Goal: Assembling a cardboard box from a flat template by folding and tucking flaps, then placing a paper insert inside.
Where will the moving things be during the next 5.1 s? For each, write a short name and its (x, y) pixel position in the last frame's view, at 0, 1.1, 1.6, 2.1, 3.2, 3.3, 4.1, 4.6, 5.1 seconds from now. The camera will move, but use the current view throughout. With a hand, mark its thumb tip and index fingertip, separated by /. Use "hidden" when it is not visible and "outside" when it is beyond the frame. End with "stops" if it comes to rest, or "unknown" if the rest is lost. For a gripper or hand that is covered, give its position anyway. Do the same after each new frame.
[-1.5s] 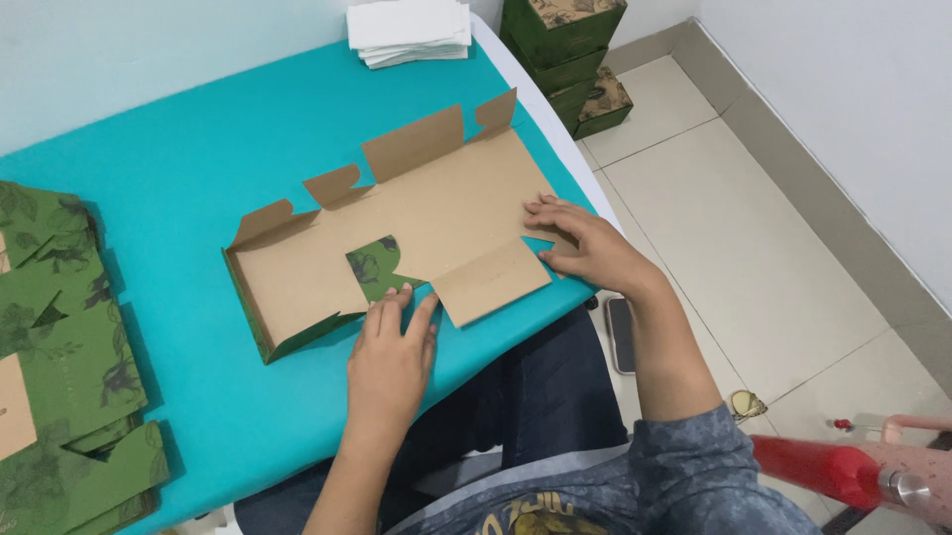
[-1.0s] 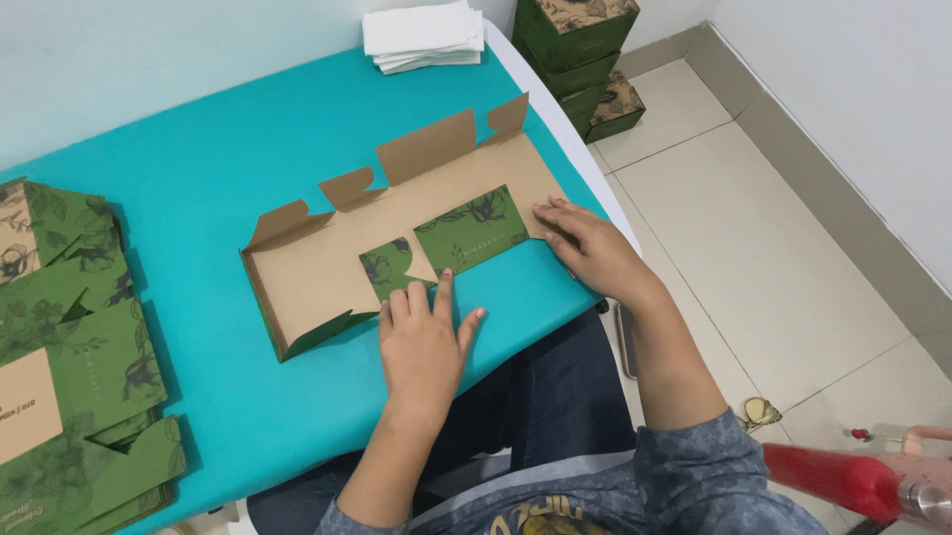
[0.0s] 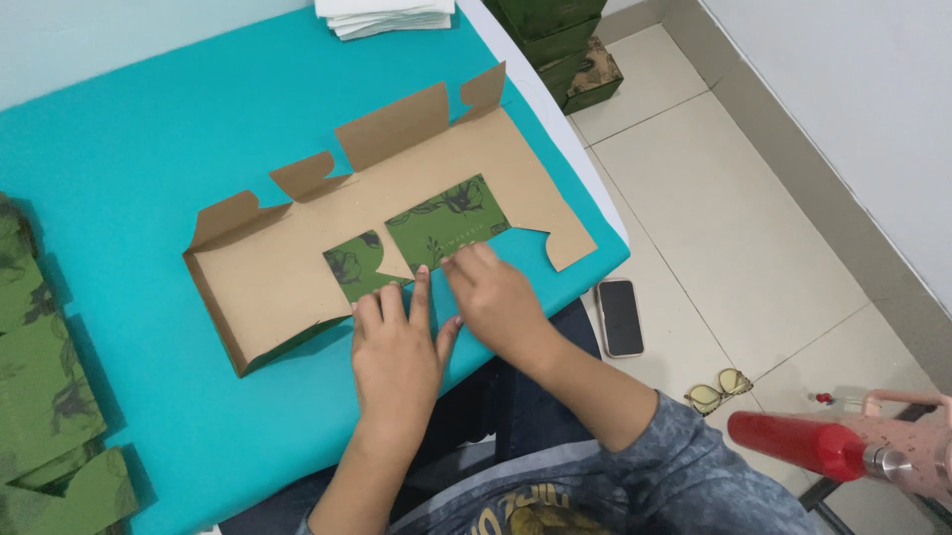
green and brown floral cardboard box: (379, 223) (380, 226) (375, 231) (364, 227) (357, 229) (357, 232) (346, 237) (341, 236) (339, 233)
left hand: (460, 319)/(420, 278) (518, 354)/(457, 313) (553, 310)/(495, 250) (536, 278)/(504, 235) (447, 233)/(446, 220) (448, 238)/(448, 230) stops
right hand: (447, 273)/(446, 268) (596, 253)/(573, 233) (572, 246)/(557, 212) (519, 230)/(508, 187) (537, 218)/(543, 185) (533, 222)/(534, 200) (509, 232)/(499, 219) (497, 242)/(479, 220) (496, 251)/(470, 232)

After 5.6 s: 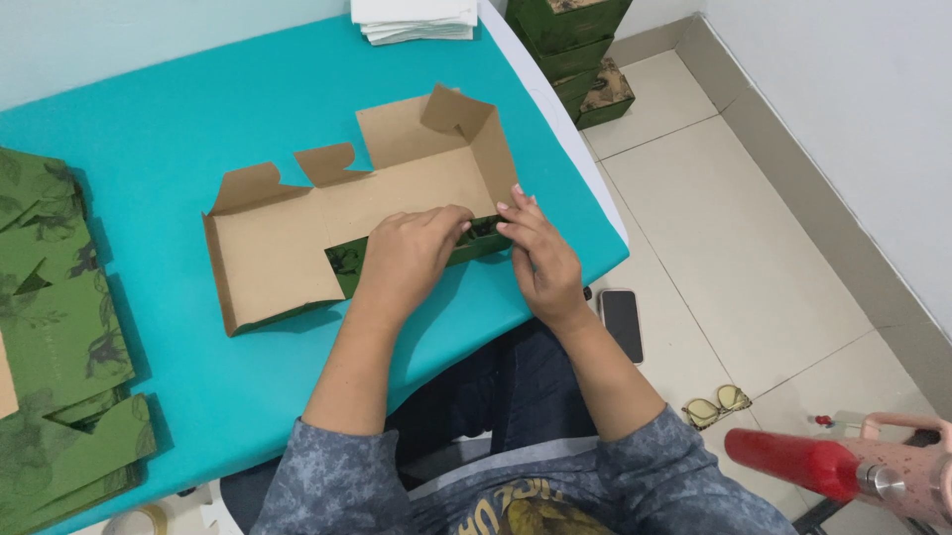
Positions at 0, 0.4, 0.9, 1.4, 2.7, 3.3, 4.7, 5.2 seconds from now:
left hand: (457, 225)/(468, 221) (465, 236)/(478, 230) (462, 233)/(470, 225) (462, 230)/(468, 227) (416, 349)/(418, 339) (395, 291)/(392, 283) (440, 253)/(439, 248) (445, 249)/(442, 251)
right hand: (511, 235)/(493, 223) (509, 230)/(500, 219) (510, 231)/(504, 231) (504, 227)/(491, 227) (507, 234)/(483, 227) (502, 235)/(479, 226) (493, 224)/(464, 230) (496, 235)/(469, 227)

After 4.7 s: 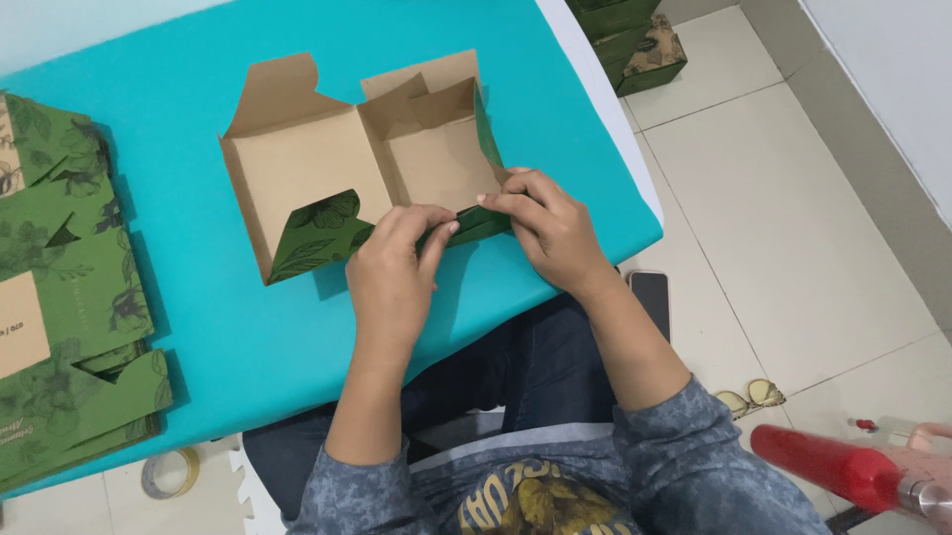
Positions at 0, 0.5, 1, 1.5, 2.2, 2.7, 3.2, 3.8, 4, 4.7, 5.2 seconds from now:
green and brown floral cardboard box: (364, 175) (366, 170) (366, 124) (365, 102) (355, 82) (360, 85) (363, 76) (360, 84) (363, 93) (361, 98) (364, 86)
left hand: (452, 224)/(450, 219) (458, 221)/(454, 223) (335, 210)/(350, 208) (426, 193)/(406, 150) (368, 180)/(361, 182) (350, 178)/(338, 207) (364, 177)/(345, 200) (367, 178)/(349, 184) (341, 181)/(331, 181) (245, 200)/(263, 189) (321, 172)/(313, 168)
right hand: (509, 196)/(478, 201) (513, 208)/(483, 198) (536, 186)/(501, 157) (469, 231)/(439, 180) (410, 120)/(398, 131) (444, 102)/(427, 96) (411, 125)/(393, 126) (387, 151)/(360, 142) (387, 148)/(371, 148) (402, 140)/(385, 139) (395, 151)/(377, 148)

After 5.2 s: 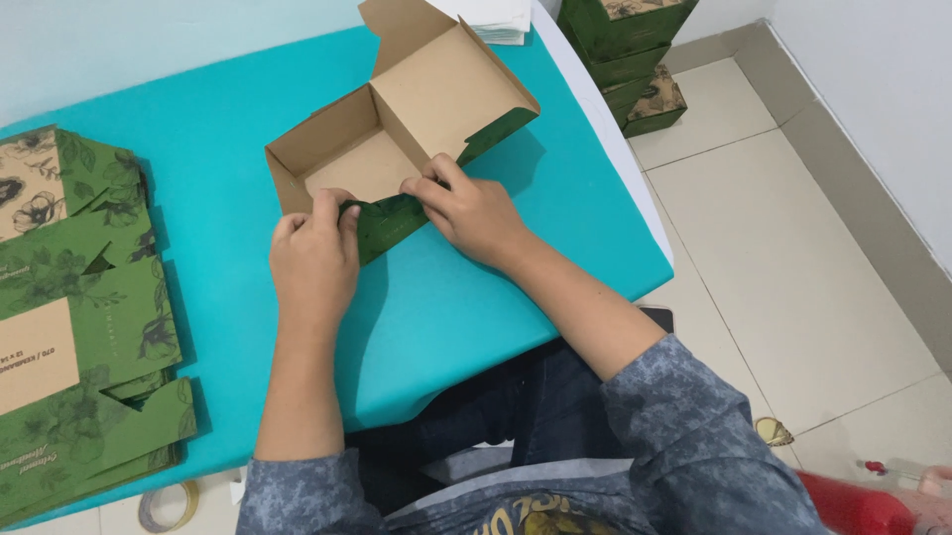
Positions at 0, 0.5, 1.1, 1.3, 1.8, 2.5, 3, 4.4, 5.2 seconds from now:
green and brown floral cardboard box: (399, 134) (397, 135) (392, 136) (395, 134) (398, 131) (392, 138) (389, 137) (388, 147) (373, 187)
left hand: (353, 211)/(347, 207) (340, 209)/(327, 208) (361, 204)/(342, 208) (349, 205)/(332, 209) (367, 205)/(347, 209) (389, 222)/(369, 226) (379, 211)/(368, 221) (250, 180)/(240, 174) (315, 208)/(320, 193)
right hand: (424, 192)/(408, 190) (431, 185)/(402, 189) (422, 188)/(407, 185) (421, 187)/(408, 187) (424, 193)/(413, 190) (419, 194)/(407, 192) (420, 193)/(409, 192) (441, 190)/(436, 203) (475, 25)/outside

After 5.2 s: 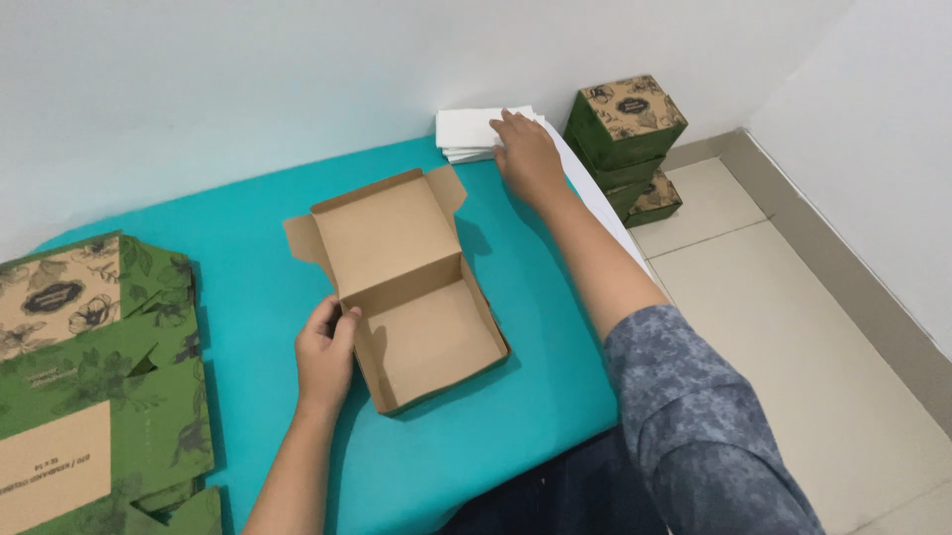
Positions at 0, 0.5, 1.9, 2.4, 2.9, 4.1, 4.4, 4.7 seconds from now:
green and brown floral cardboard box: (408, 290) (404, 296) (391, 296) (403, 334) (402, 330) (400, 327) (403, 330) (403, 338)
white paper napkin: (482, 128) (483, 129) (419, 361) stops
left hand: (355, 311)/(359, 296) (349, 317)/(352, 299) (279, 322)/(307, 264) (318, 328)/(317, 290) (312, 351)/(319, 342) (308, 349)/(314, 352) (308, 348)/(314, 357) (314, 350)/(319, 339)
right hand: (499, 149)/(494, 122) (488, 146)/(487, 149) (466, 168)/(426, 201) (458, 288)/(455, 277) (479, 276)/(473, 271) (478, 274)/(469, 264) (478, 274)/(484, 281) (476, 296)/(460, 258)

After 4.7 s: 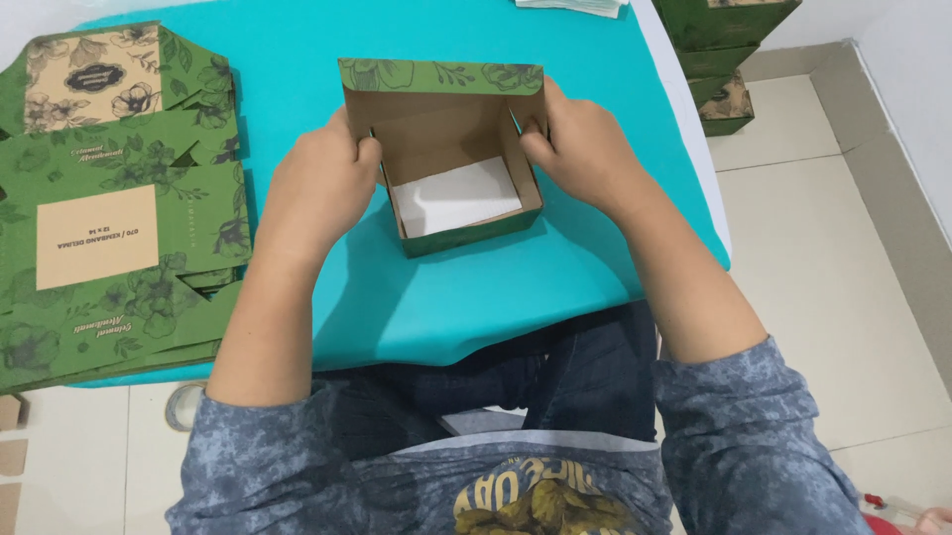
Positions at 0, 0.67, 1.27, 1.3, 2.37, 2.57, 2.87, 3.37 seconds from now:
green and brown floral cardboard box: (449, 158) (452, 162) (456, 171) (456, 170) (454, 166) (454, 167) (460, 163) (682, 67)
left hand: (361, 142)/(364, 140) (355, 153)/(361, 151) (412, 182)/(367, 107) (410, 183)/(366, 109) (398, 224)/(397, 216) (403, 232)/(400, 222) (418, 234)/(405, 219) (613, 262)/(608, 208)
right hand: (532, 128)/(522, 84) (536, 130)/(525, 96) (511, 173)/(518, 89) (512, 173)/(518, 90) (534, 201)/(522, 188) (536, 203)/(520, 193) (528, 222)/(541, 182) (735, 117)/(784, 94)

